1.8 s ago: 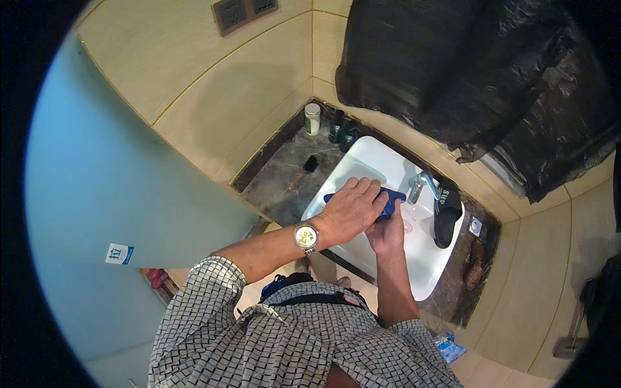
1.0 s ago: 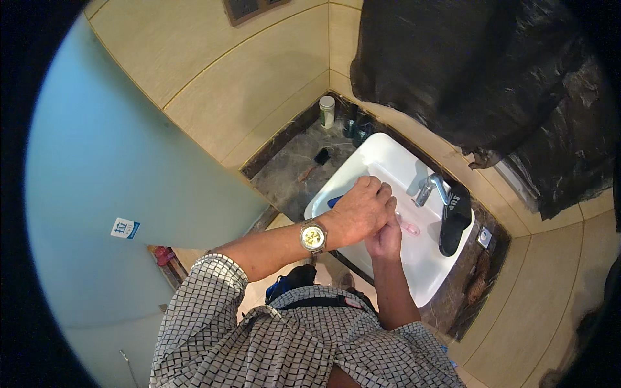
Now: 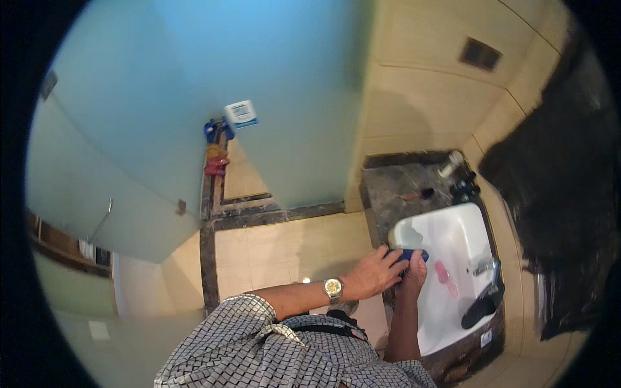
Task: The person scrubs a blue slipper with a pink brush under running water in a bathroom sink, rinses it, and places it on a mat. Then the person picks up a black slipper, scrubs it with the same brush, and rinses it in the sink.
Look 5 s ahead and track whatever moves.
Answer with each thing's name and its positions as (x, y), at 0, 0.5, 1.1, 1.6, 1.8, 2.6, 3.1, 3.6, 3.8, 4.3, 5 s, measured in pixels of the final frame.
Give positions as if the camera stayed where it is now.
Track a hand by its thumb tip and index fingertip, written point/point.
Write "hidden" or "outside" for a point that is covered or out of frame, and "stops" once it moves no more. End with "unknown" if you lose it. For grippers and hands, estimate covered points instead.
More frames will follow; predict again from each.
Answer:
blue slipper with bear logo: (402, 256) (285, 211) (243, 202) (231, 208) (221, 212) (207, 224) (209, 224) (219, 220) (222, 222) (217, 226) (207, 230)
left hand: (396, 279)/(404, 262) (283, 230)/(284, 214) (241, 214)/(228, 194) (215, 214)/(211, 203) (206, 219)/(201, 209) (189, 227)/(187, 220) (192, 223)/(195, 216) (201, 226)/(201, 213) (186, 224)/(200, 218) (166, 230)/(195, 222) (194, 234)/(195, 223)
right hand: (420, 251)/(408, 249) (312, 206)/(301, 205) (261, 190)/(250, 190) (238, 199)/(230, 199) (226, 203)/(220, 204) (213, 197)/(206, 218) (219, 209)/(216, 217) (224, 201)/(220, 209) (222, 202)/(219, 210) (220, 205)/(217, 214) (214, 214)/(212, 221)

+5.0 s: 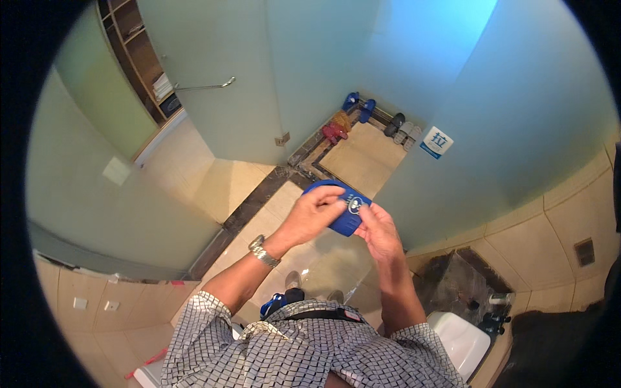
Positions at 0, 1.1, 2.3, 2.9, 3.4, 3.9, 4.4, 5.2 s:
blue slipper with bear logo: (346, 209) (334, 198) (333, 196) (334, 199) (329, 191) (333, 190) (334, 199) (338, 221)
left hand: (338, 204)/(342, 194) (338, 228)/(341, 216) (338, 226)/(345, 215) (340, 230)/(346, 220) (336, 217)/(341, 208) (339, 220)/(348, 209) (337, 218)/(349, 206) (320, 209)/(324, 203)
right hand: (365, 202)/(352, 203) (357, 206)/(341, 197) (349, 210)/(342, 198) (356, 206)/(343, 201) (349, 212)/(341, 198) (340, 217)/(340, 200) (343, 215)/(341, 200) (335, 217)/(337, 209)

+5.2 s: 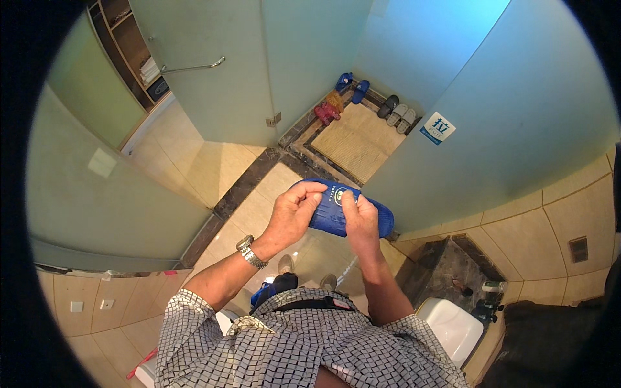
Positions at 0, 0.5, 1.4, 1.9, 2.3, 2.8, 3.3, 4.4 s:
blue slipper with bear logo: (339, 209) (342, 209) (338, 208) (336, 209) (337, 212) (334, 200) (340, 198) (348, 196)
left hand: (319, 196)/(324, 190) (316, 198)/(321, 192) (316, 191)/(317, 182) (306, 191)/(312, 185) (308, 196)/(312, 189) (314, 215)/(303, 180) (314, 209)/(309, 189) (340, 238)/(360, 231)
right hand: (335, 205)/(337, 195) (336, 194)/(337, 197) (326, 209)/(325, 192) (327, 204)/(338, 185) (335, 193)/(342, 181) (346, 195)/(352, 175) (334, 203)/(348, 178) (382, 196)/(397, 173)

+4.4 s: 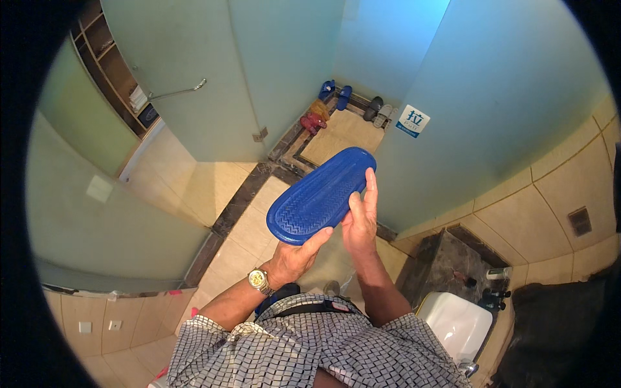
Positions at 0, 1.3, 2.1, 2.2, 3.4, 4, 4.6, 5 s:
blue slipper with bear logo: (321, 196) (259, 110) (272, 105) (277, 96) (339, 59) (365, 55) (361, 83) (359, 94)
left hand: (318, 238)/(334, 228) (266, 163)/(274, 154) (266, 118)/(268, 114) (272, 107)/(274, 104) (333, 64)/(336, 63) (363, 61)/(366, 61) (350, 69)/(351, 68) (350, 90)/(350, 89)
right hand: (355, 193)/(370, 169) (290, 123)/(312, 106) (274, 125)/(280, 112) (279, 115)/(286, 106) (335, 78)/(339, 74) (360, 73)/(365, 75) (361, 91)/(365, 97) (359, 101)/(362, 106)

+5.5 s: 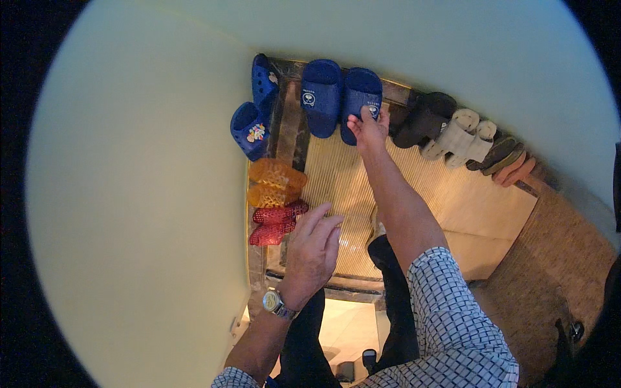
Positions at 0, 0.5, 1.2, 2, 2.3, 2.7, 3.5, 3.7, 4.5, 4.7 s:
black SUP slipper: (424, 119) (424, 119) (385, 222) hidden hidden hidden hidden hidden outside outside
left hand: (336, 232)/(337, 219) (349, 240)/(351, 229) (380, 268)/(385, 245) outside unknown
right hand: (364, 106)/(376, 107) (371, 127)/(384, 130) (397, 216)/(385, 214) outside unknown

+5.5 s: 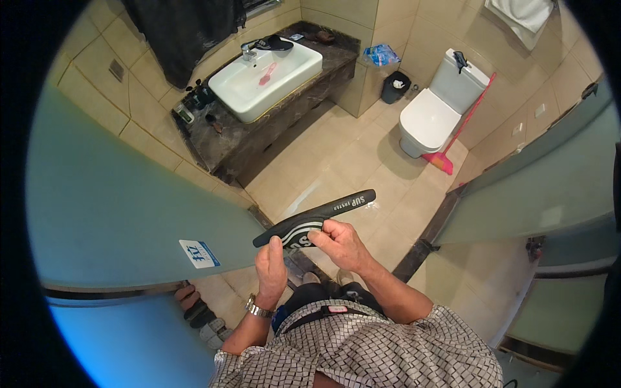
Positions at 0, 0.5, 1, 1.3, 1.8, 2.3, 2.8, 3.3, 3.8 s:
black SUP slipper: (312, 222) (311, 188) (353, 107) (322, 95) (250, 73) (226, 76) stops
left hand: (274, 238)/(279, 258) (273, 203)/(286, 220) (332, 132)/(331, 128) (305, 117)/(299, 108) (244, 81)/(239, 73) (226, 87)/(220, 84) (234, 86)/(228, 83) (255, 74)/(251, 70) (257, 83)/(251, 80)
right hand: (311, 234)/(319, 243) (310, 202)/(316, 209) (349, 115)/(345, 113) (323, 98)/(321, 101) (256, 79)/(263, 81) (229, 77)/(231, 80) (229, 81)/(227, 85) (276, 50)/(280, 46) (281, 53)/(286, 53)

